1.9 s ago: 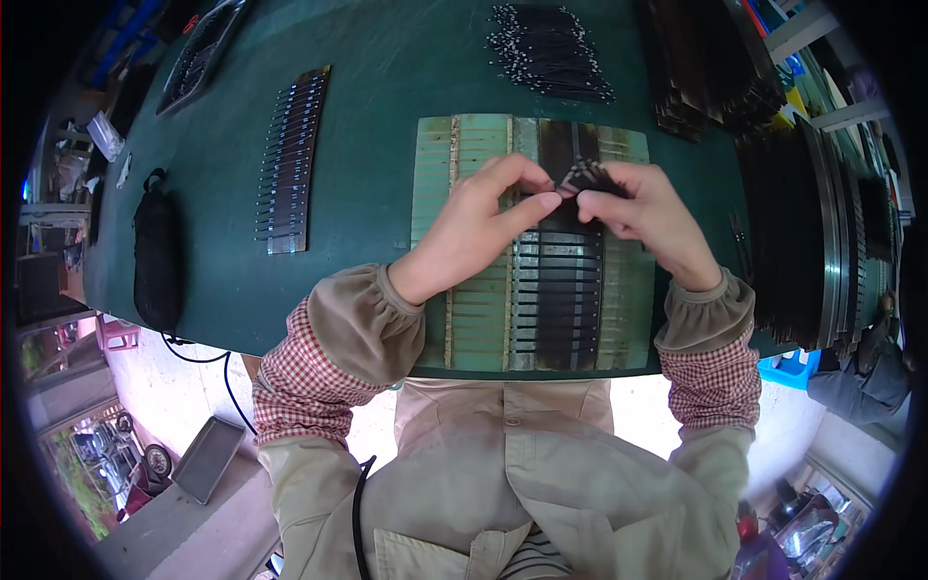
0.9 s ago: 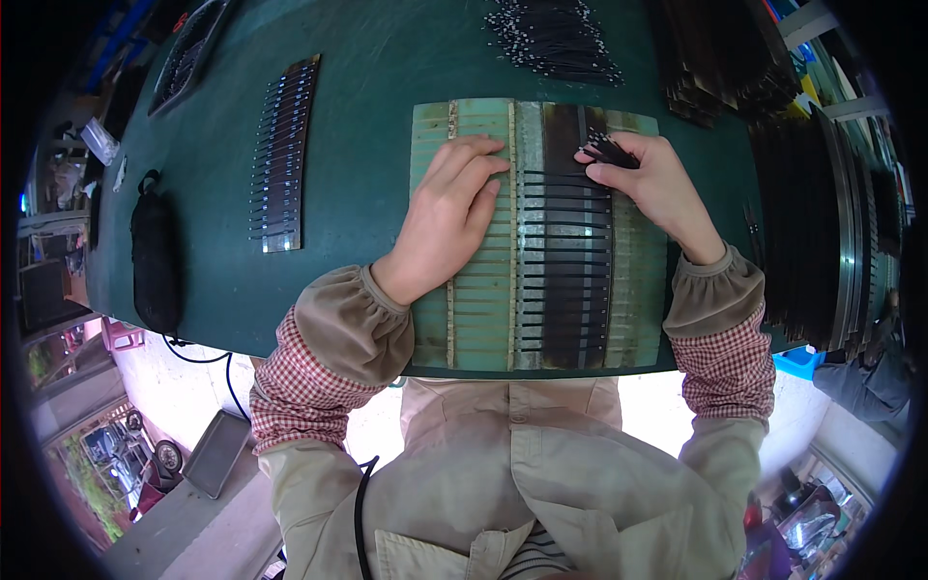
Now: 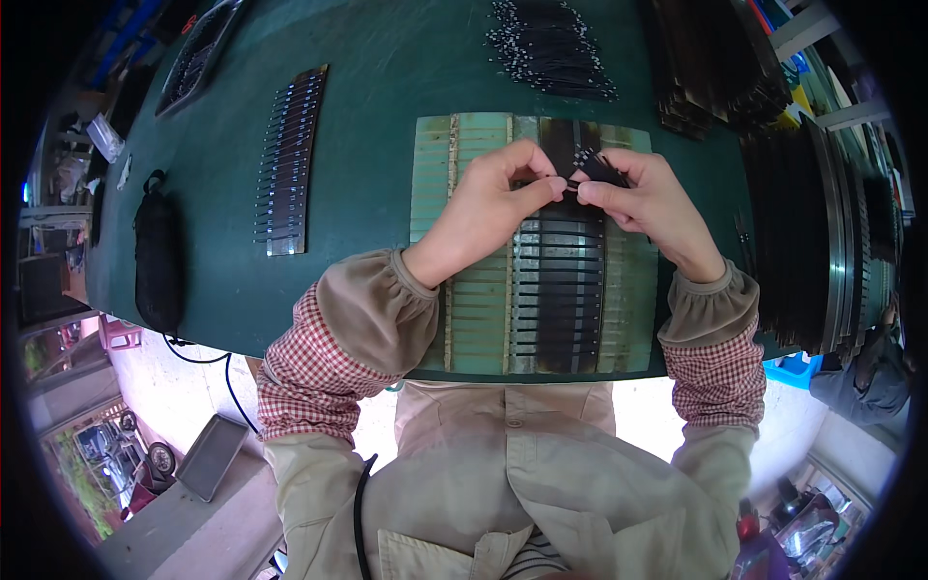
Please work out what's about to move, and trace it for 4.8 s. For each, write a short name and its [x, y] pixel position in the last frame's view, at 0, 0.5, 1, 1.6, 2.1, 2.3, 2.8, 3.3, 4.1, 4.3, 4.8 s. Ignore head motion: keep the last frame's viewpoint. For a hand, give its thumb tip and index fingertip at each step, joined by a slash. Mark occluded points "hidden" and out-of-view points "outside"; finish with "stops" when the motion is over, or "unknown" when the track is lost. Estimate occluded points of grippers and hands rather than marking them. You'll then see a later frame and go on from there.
bundle of short black wires: [599, 170] [614, 152] [605, 155] [627, 146] [610, 145] [606, 146] [604, 146] [627, 138] [709, 176] [659, 159] [629, 155]
short black wire: [573, 186] [549, 166] [549, 173] [561, 177] [561, 177] [561, 177] [561, 177] [561, 177] [561, 177] [561, 177] hidden
left hand: [558, 185]/[553, 185] [495, 171]/[499, 156] [495, 176]/[503, 161] [515, 181]/[530, 157] [505, 157]/[507, 150] [498, 167]/[502, 156] [499, 170]/[508, 157] [504, 180]/[523, 153] [521, 167]/[526, 156] [549, 168]/[557, 160] [539, 171]/[534, 167]
right hand: [579, 186]/[574, 183] [590, 164]/[591, 160] [582, 170]/[588, 163] [605, 154]/[603, 149] [590, 157]/[584, 152] [585, 161]/[582, 154] [584, 159]/[589, 152] [614, 143]/[608, 129] [701, 169]/[688, 148] [662, 170]/[640, 160] [609, 164]/[607, 171]

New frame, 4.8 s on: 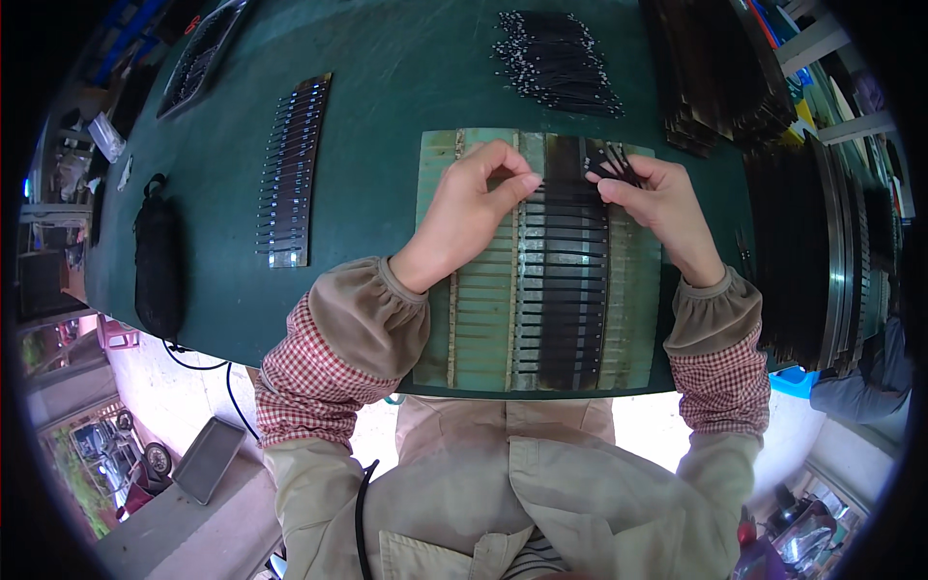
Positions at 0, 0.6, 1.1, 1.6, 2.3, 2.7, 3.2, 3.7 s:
bundle of short black wires: [619, 170] [604, 148] [599, 154] [621, 143] [613, 140] [607, 143] stops
short black wire: [567, 181] [551, 167] [557, 168] [557, 168] [557, 168] [557, 168] [557, 168] hidden
left hand: [532, 185]/[527, 180] [501, 180]/[507, 163] [496, 187]/[521, 166] [531, 174]/[540, 155] [504, 167]/[509, 152] unknown
right hand: [600, 179]/[598, 184] [588, 159]/[592, 158] [585, 161]/[590, 153] [606, 158]/[593, 154] [593, 149]/[592, 141] [587, 153]/[587, 143] [588, 150]/[590, 132] [602, 153]/[594, 155]

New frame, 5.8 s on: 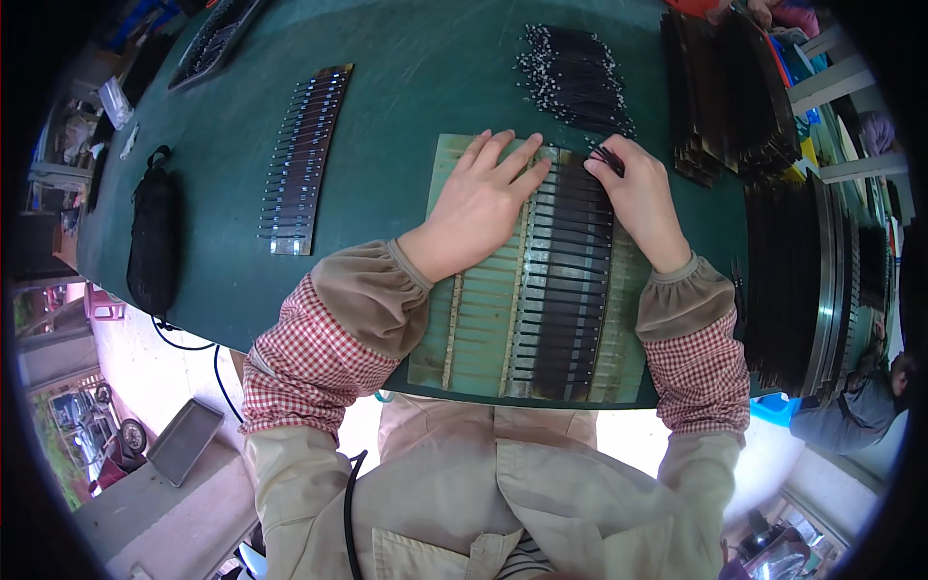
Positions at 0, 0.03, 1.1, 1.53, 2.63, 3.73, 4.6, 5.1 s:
bundle of short black wires: [606, 157] [612, 156] [589, 116] hidden hidden hidden hidden hidden
green tape roll: [383, 397] [383, 397] [383, 397] [380, 389] [375, 368] [308, 399] [356, 352] [367, 341]
left hand: [505, 188]/[546, 160] [507, 188]/[548, 159] [441, 217]/[456, 173] [429, 375]/[433, 372] [357, 347]/[355, 326] [309, 374]/[312, 370] [62, 390]/[70, 388] [346, 320]/[344, 319]
right hand: [594, 155]/[602, 148] [601, 155]/[608, 148] [588, 121]/[595, 110] [636, 119]/[631, 114] [717, 240]/[706, 217] [664, 251]/[651, 235] [295, 428]/[282, 430] [275, 531]/[274, 518]

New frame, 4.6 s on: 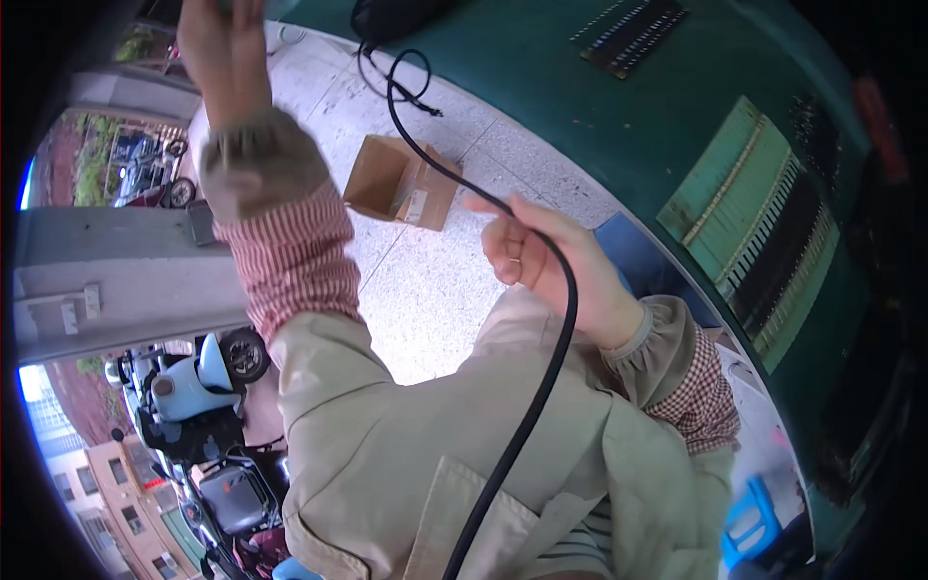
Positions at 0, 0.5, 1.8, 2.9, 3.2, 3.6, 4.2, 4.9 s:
green tape roll: [542, 215] [529, 227] [580, 246] [680, 351] [664, 339] [663, 342] [667, 341] [669, 348]
left hand: [207, 9]/[220, 13] [518, 198]/[517, 195] [572, 234]/[572, 232] [669, 358]/[666, 368] [642, 385]/[656, 375] [641, 386]/[653, 380] [648, 385]/[658, 379] [651, 389]/[658, 385]
right hand: [517, 200]/[468, 207] [314, 341]/[321, 328] [672, 310]/[649, 297] [847, 172]/[844, 168] [784, 151]/[784, 150] [787, 154]/[787, 154] [794, 168]/[789, 156] [798, 197]/[785, 166]

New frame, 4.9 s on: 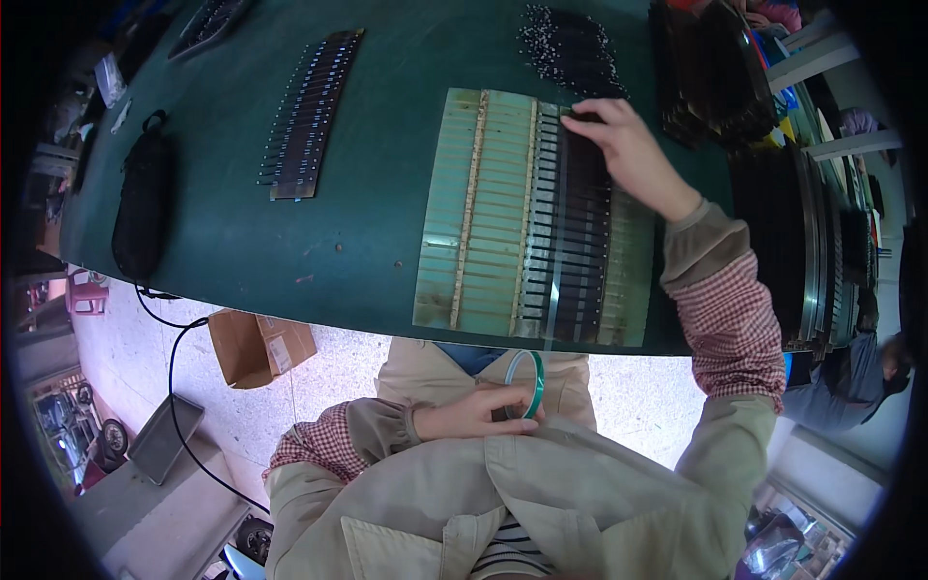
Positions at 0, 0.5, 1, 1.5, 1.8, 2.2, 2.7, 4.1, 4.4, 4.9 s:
right hand: [602, 137]/[569, 115] [600, 146]/[567, 121] [602, 159]/[572, 128] [598, 176]/[567, 143] [604, 178]/[569, 151] [600, 198]/[563, 172] [593, 213]/[568, 180] [583, 265]/[561, 229] [591, 271]/[573, 233] [573, 300]/[552, 263]

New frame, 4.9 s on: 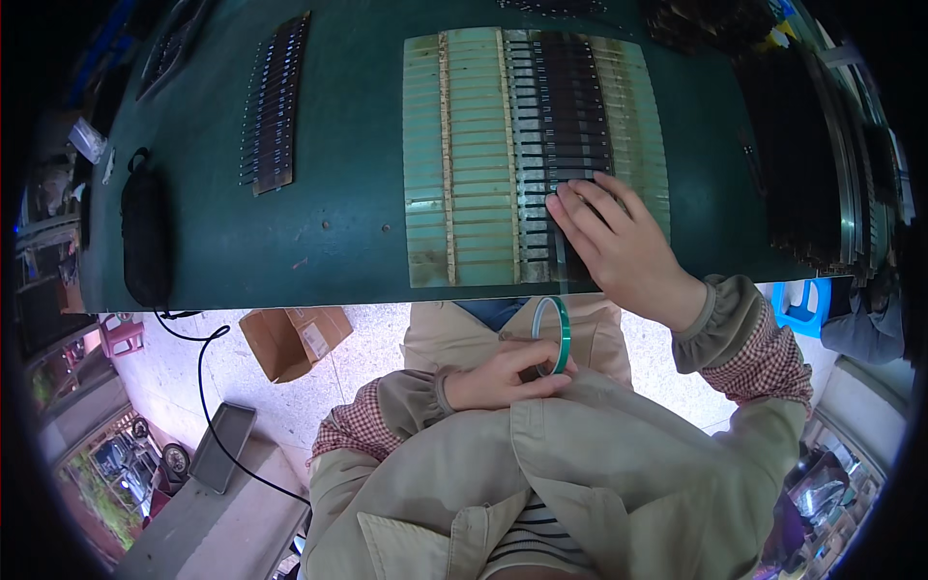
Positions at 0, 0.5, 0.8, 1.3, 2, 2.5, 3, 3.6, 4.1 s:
green tape roll: [552, 335] [549, 334] [548, 336] [548, 330] [544, 326] [551, 309] [550, 322] [559, 346] [560, 352]
small black snips: [753, 162] [753, 162] [753, 162] [753, 162] [753, 162] [745, 163] [740, 163] [579, 286] [581, 285]
left hand: [561, 384]/[569, 370] [560, 381]/[566, 368] [559, 381]/[565, 368] [558, 382]/[564, 369] [556, 365]/[561, 358] [547, 297]/[534, 342] [551, 308]/[559, 301] [551, 310]/[556, 311] [555, 320]/[555, 321]
right hand: [588, 243]/[556, 204] [591, 255]/[563, 220] [600, 259]/[581, 221] [593, 287]/[574, 254] [588, 293]/[566, 256] [712, 174]/[718, 138] [736, 161]/[742, 144] [607, 283]/[594, 261] [618, 276]/[603, 255]

